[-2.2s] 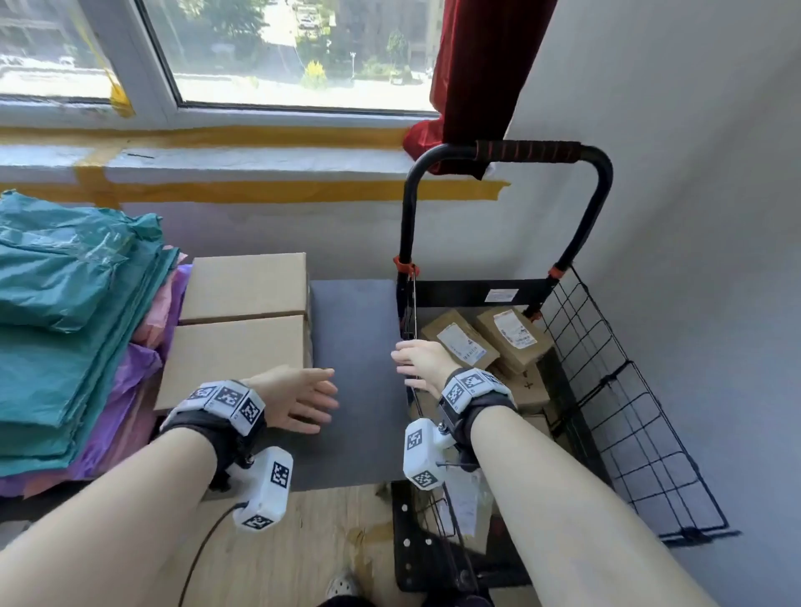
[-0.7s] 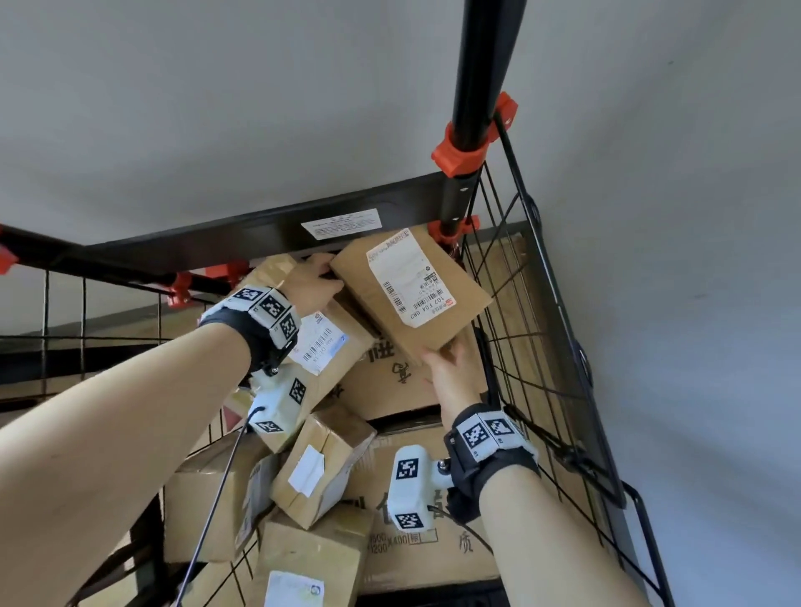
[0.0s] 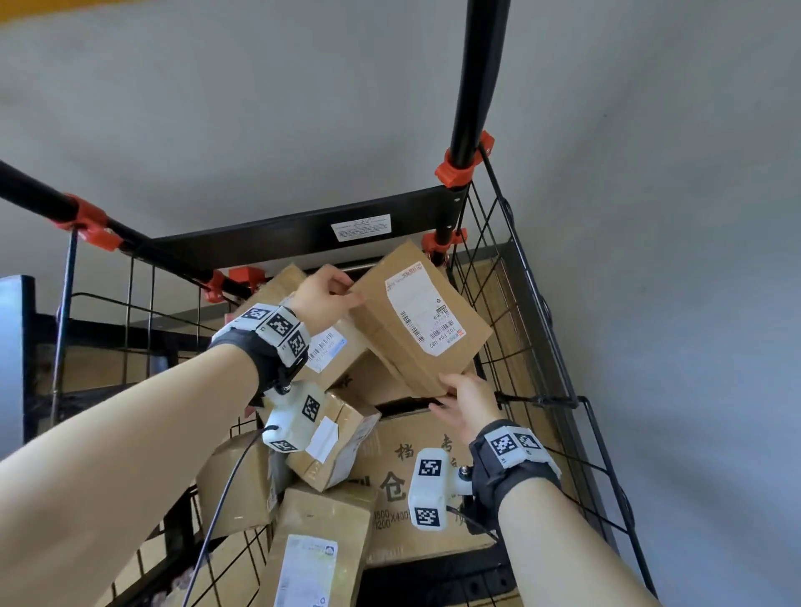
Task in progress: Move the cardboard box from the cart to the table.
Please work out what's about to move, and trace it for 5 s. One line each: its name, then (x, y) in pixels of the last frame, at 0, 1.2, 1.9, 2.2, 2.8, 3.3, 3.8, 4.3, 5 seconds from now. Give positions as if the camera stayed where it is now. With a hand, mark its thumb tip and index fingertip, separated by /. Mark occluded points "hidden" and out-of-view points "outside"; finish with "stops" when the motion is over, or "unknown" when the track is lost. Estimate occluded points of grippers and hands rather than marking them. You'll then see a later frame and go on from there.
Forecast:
cardboard box with white label: (419, 319) outside outside outside stops
cardboard box with blue-marked label: (319, 340) (319, 340) (319, 340) (319, 340) (319, 340) (319, 340) (307, 332) (317, 333) (349, 341)

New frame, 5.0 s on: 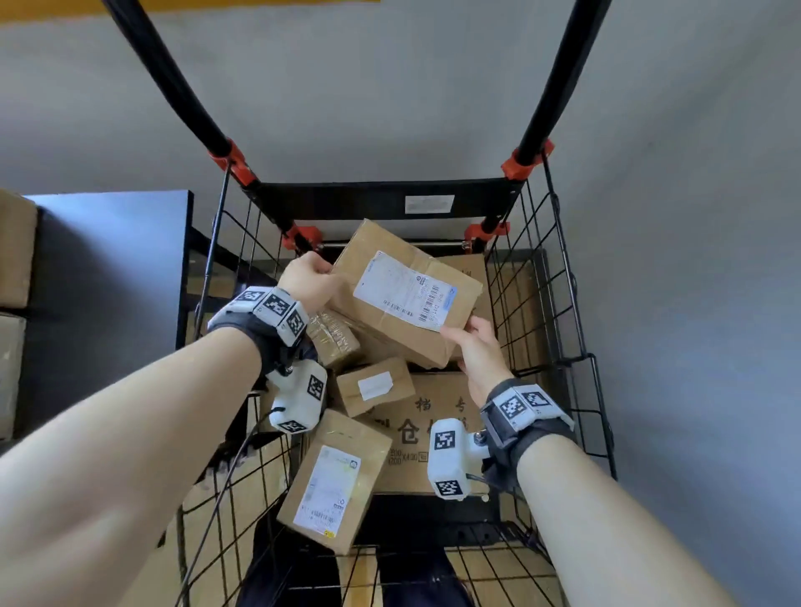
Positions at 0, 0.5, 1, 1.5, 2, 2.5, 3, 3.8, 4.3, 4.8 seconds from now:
cardboard box with blue-marked label: (403, 293) (308, 256) outside outside outside stops
small cardboard box with wraparound label: (376, 387) (376, 387) (376, 387) (376, 387) (376, 387) (376, 387) (376, 387) (371, 367) (390, 360) (270, 402)
left hand: (338, 278)/(333, 271) (136, 293)/(128, 260) outside outside outside outside (308, 388)/(309, 354) (351, 386)/(348, 387) (358, 372)/(353, 359) (188, 436)/(190, 389)
right hand: (440, 330)/(457, 315) (370, 320)/(416, 251) outside outside outside (3, 463)/(40, 423) (425, 370)/(422, 355) (394, 371)/(400, 357) (410, 356)/(425, 361) (305, 410)/(334, 378)

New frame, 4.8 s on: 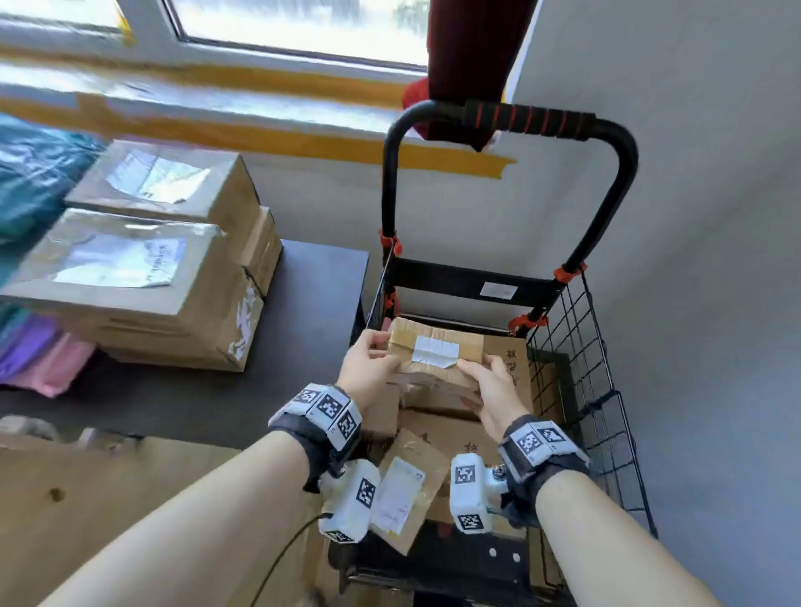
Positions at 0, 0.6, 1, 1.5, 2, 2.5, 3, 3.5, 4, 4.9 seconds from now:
small cardboard box with wraparound label: (434, 355) (171, 410) (97, 383) (93, 392) stops
small tape-wrapped cardboard box: (404, 367) (404, 367) (404, 367) (404, 367) (404, 367) (404, 367) (404, 367) (409, 368) (424, 370) (433, 358)
left hand: (394, 360)/(393, 339) (109, 423)/(105, 411) (44, 401)/(49, 385) (46, 425)/(38, 398) (201, 425)/(215, 416) (364, 402)/(374, 397) (409, 353)/(410, 352) (401, 352)/(399, 350) (408, 350)/(410, 346) (395, 343)/(397, 327)
right hand: (452, 365)/(462, 357) (197, 418)/(225, 403) (136, 400)/(131, 395) (144, 404)/(159, 383) (289, 420)/(294, 402) (443, 412)/(443, 398) (462, 383)/(457, 379) (421, 392)/(426, 389) (442, 394)/(441, 384) (454, 373)/(463, 356)

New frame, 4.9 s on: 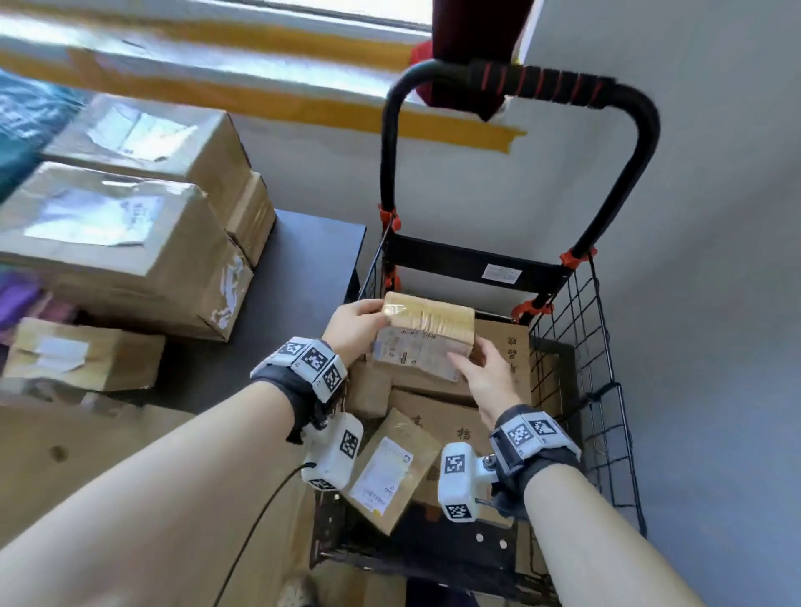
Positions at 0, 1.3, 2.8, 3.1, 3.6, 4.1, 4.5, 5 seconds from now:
small tape-wrapped cardboard box: (424, 335) (218, 368) (196, 366) (189, 361) (178, 368) stops
left hand: (385, 318)/(390, 303) (55, 396)/(27, 360) (50, 360)/(37, 341) (49, 360)/(36, 368) (196, 383)/(197, 385) (414, 408)/(416, 400) (384, 428)/(376, 426) (380, 405)/(364, 415)
right hand: (447, 353)/(458, 337) (233, 368)/(252, 370) (181, 371)/(222, 350) (169, 379)/(212, 350) (280, 392)/(309, 374) (471, 386)/(471, 374) (441, 379)/(436, 370) (391, 377)/(394, 363)

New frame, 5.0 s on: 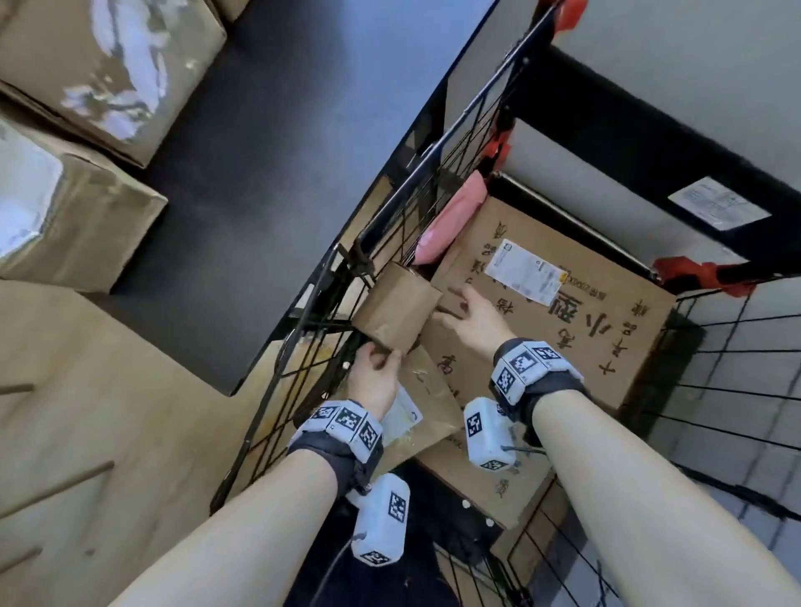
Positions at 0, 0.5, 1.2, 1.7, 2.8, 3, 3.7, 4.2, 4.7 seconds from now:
plain taped cardboard box: (397, 308) (430, 311) (599, 387) hidden outside outside outside stops
left hand: (401, 345)/(378, 342) (418, 322)/(406, 329) (545, 370)/(514, 338) unknown
right hand: (433, 312)/(447, 288) (456, 301)/(467, 295) (643, 425)/(663, 378) unknown

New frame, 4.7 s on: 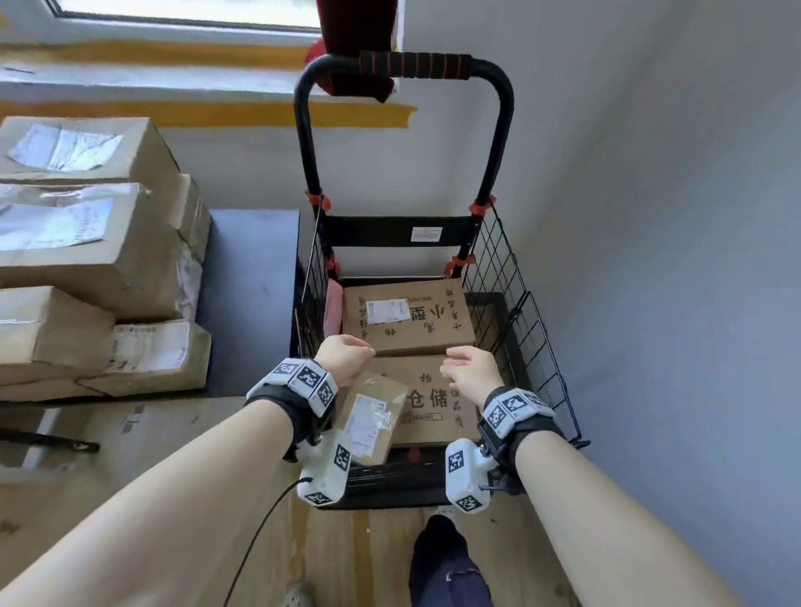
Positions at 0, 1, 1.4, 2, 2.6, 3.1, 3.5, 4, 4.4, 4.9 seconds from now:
oblong cardboard box with yellow-marked label: (369, 419) (372, 430) (395, 384) (406, 280) (288, 244) (255, 257) (245, 247) (228, 233) stops
left hand: (373, 353)/(373, 352) (357, 396)/(355, 407) (370, 356)/(365, 362) (372, 258)/(374, 264) (248, 272)/(245, 242) (227, 287)/(216, 278) (218, 295)/(206, 289) (221, 290)/(218, 280) (308, 248)/(319, 241) (368, 298)/(370, 295)
right hand: (441, 369)/(443, 354) (389, 404)/(396, 413) (410, 360)/(416, 362) (428, 271)/(431, 245) (317, 264)/(318, 231) (264, 274)/(284, 245) (254, 266)/(278, 243) (262, 248)/(279, 233) (378, 251)/(381, 245) (452, 308)/(448, 303)

